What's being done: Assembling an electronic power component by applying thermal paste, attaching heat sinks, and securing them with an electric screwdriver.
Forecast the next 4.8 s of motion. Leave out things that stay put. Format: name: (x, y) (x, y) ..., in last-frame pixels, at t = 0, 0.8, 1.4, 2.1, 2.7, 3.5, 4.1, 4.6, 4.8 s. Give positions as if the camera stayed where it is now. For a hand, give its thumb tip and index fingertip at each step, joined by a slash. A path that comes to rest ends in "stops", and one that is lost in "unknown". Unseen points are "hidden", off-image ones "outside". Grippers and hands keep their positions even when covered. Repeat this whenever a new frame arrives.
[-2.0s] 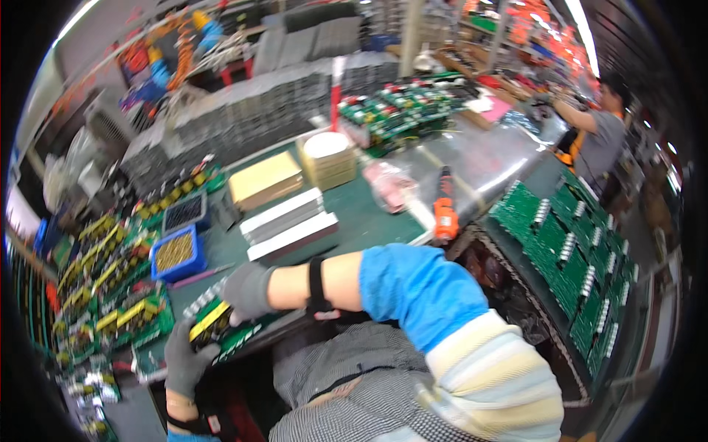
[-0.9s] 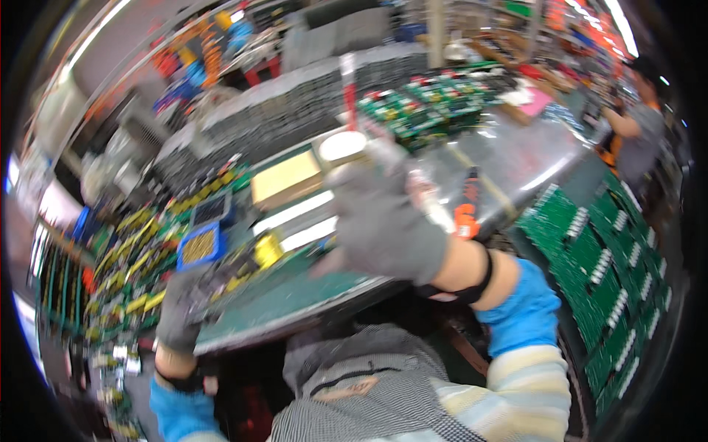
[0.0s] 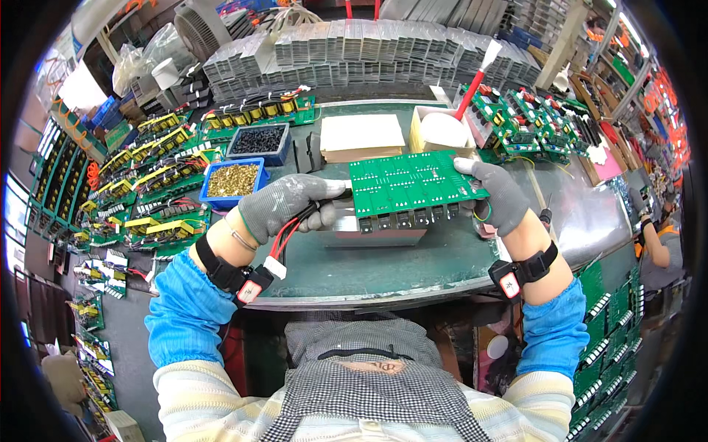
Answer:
green circuit board with red and black wires: (414, 188) (413, 206) (399, 208) stops
orange and black electric screwdriver: (543, 221) (543, 221) (543, 221) (543, 221) (543, 221) (543, 221) (543, 221) (530, 260) (529, 256)
left hand: (337, 183)/(349, 199) (301, 184)/(292, 176) (326, 234)/(332, 204) (331, 249)/(351, 223) (331, 247)/(352, 222) (328, 244)/(352, 222) (238, 190)/(234, 167) (251, 187)/(245, 176) (244, 179)/(244, 176)
right hand: (459, 160)/(456, 175) (452, 187)/(439, 190) (446, 207)/(438, 202) (448, 213)/(436, 204) (449, 214)/(437, 206) (449, 211)/(435, 203) (511, 228)/(519, 209) (534, 247)/(529, 235) (537, 248)/(533, 233)

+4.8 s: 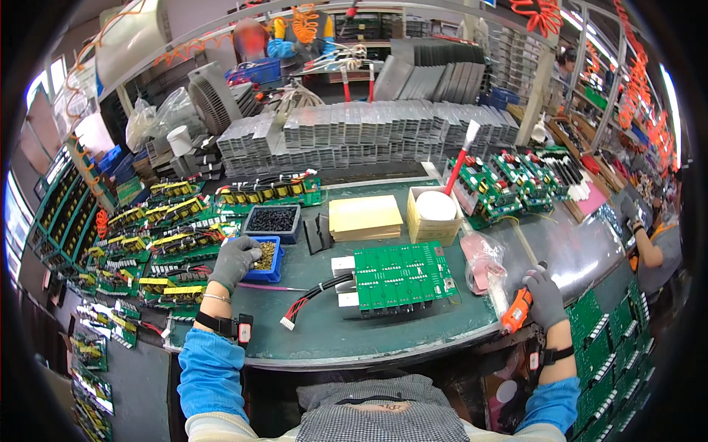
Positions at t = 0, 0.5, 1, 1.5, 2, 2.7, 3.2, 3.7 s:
orange and black electric screwdriver: (522, 303) (603, 274) (527, 323) (506, 322) (504, 296) (494, 259) (437, 216) (481, 253)
handful of brass screws: hidden hidden (365, 355) (373, 348) (373, 338) hidden hidden hidden
left hand: (260, 253)/(259, 250) (229, 238)/(239, 233) (362, 326)/(387, 343) (371, 319)/(396, 339) (376, 305)/(399, 313) (378, 312)/(382, 281) (379, 312)/(379, 285) (374, 317)/(376, 287)
right hand: (531, 294)/(525, 281) (605, 272)/(602, 243) (565, 341)/(561, 242) (549, 343)/(516, 293) (522, 290)/(505, 255) (480, 254)/(481, 237) (409, 229)/(415, 219) (533, 245)/(493, 176)

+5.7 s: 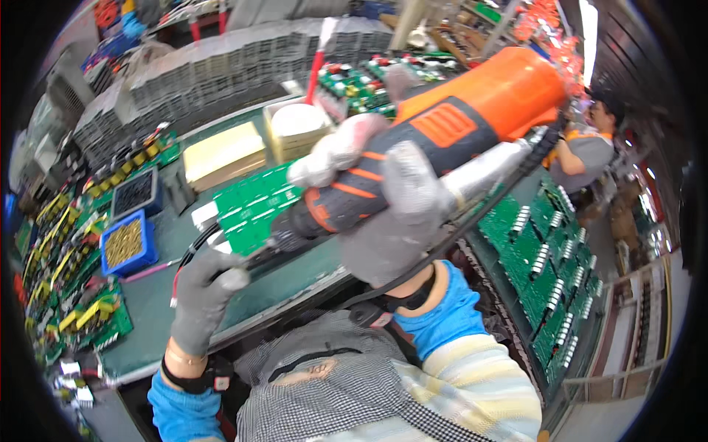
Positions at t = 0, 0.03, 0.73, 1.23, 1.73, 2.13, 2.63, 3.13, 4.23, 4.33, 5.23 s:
orange and black electric screwdriver: (420, 144) (418, 148) (404, 164) (390, 152) (356, 147) (387, 170) (392, 189) (388, 191) (312, 110) (260, 103) (310, 166)
left hand: (245, 272)/(243, 267) (249, 272)/(245, 266) (273, 271)/(266, 259) (277, 269)/(267, 245) (255, 262)/(237, 223) (267, 252)/(262, 238) (266, 259)/(256, 255) (270, 262)/(261, 258) (191, 243)/(202, 221) (194, 235)/(205, 218) (198, 230)/(251, 232)
right hand: (389, 152)/(352, 110) (399, 156)/(345, 119) (430, 149)/(397, 84) (408, 130)/(387, 79) (325, 160)/(339, 77) (408, 180)/(379, 65) (393, 209)/(373, 86) (388, 211)/(372, 99) (247, 151)/(275, 73) (213, 149)/(223, 124) (305, 205)/(280, 52)

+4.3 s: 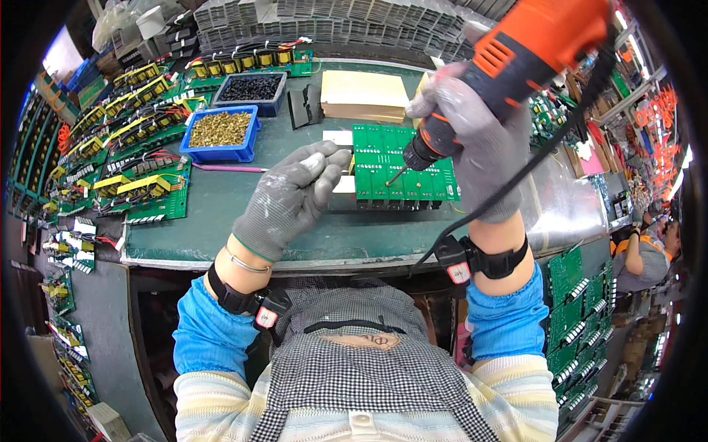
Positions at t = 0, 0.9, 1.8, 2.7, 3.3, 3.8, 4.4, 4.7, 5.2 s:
orange and black electric screwdriver: (498, 75) (557, 162) (576, 207) (573, 196) (497, 189) (493, 184) (489, 183) (487, 179) (548, 157)
handful of brass screws: hidden (353, 205) (380, 216) hidden hidden hidden hidden hidden hidden
left hand: (313, 156)/(330, 145) (332, 153)/(381, 180) (392, 231)/(390, 208) (390, 220)/(384, 190) (348, 178)/(352, 126) (345, 180)/(341, 133) (344, 182)/(338, 133) (338, 177)/(334, 134) (340, 180)/(341, 126)
right hand: (434, 85)/(441, 68) (569, 193)/(548, 54) (607, 226)/(585, 120) (605, 197)/(584, 142) (532, 180)/(500, 165) (528, 173)/(495, 162) (524, 171)/(490, 160) (521, 163)/(487, 157) (587, 168)/(548, 125)

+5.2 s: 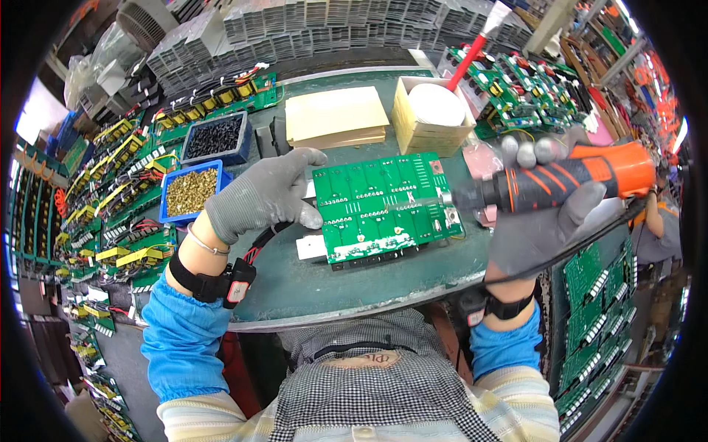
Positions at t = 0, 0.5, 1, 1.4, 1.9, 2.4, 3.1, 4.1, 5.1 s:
orange and black electric screwdriver: (559, 183) (547, 134) (509, 66) (458, 33) (569, 159) (589, 191) (575, 198) (557, 194) (530, 185)
left hand: (321, 232)/(315, 165) (330, 218)/(321, 165) (333, 219)/(325, 165) (334, 219)/(325, 169) (377, 263)/(372, 177) (363, 240)/(367, 223) (366, 243)/(355, 235) (363, 241)/(350, 234) (361, 245)/(347, 238)
right hand: (607, 199)/(558, 138) (521, 140)/(542, 73) (437, 82)/(452, 45) (391, 55)/(400, 45) (623, 187)/(546, 39) (637, 214)/(579, 80) (617, 224)/(577, 94) (601, 199)/(562, 104) (597, 177)/(556, 95)

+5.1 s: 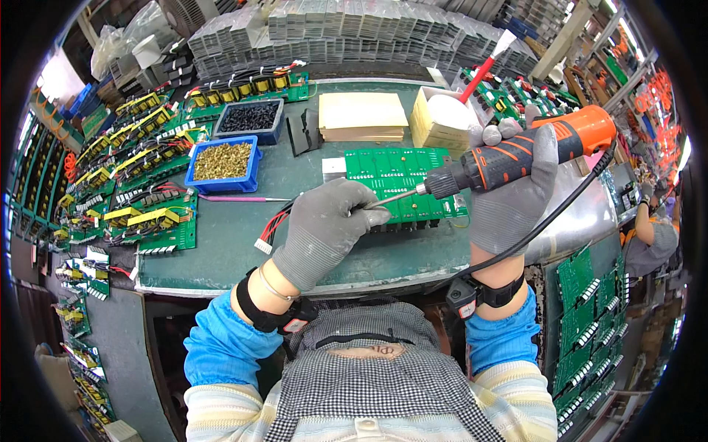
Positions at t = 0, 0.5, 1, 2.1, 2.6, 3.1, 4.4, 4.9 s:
orange and black electric screwdriver: (522, 156) (529, 148) (542, 166) (550, 175) (518, 112) (445, 47) (531, 243) (534, 236)
left hand: (380, 217)/(368, 210) (378, 219)/(369, 180) (381, 219)/(372, 209) (383, 216)/(368, 215) (358, 243)/(330, 153) (360, 240)/(330, 154) (196, 116)/(211, 130) (300, 210)/(290, 173)
right hand: (569, 142)/(540, 93) (568, 136)/(536, 95) (583, 161)/(545, 104) (578, 172)/(551, 110) (506, 96)/(513, 73) (410, 53)/(426, 37) (534, 237)/(528, 228) (485, 188)/(469, 164)

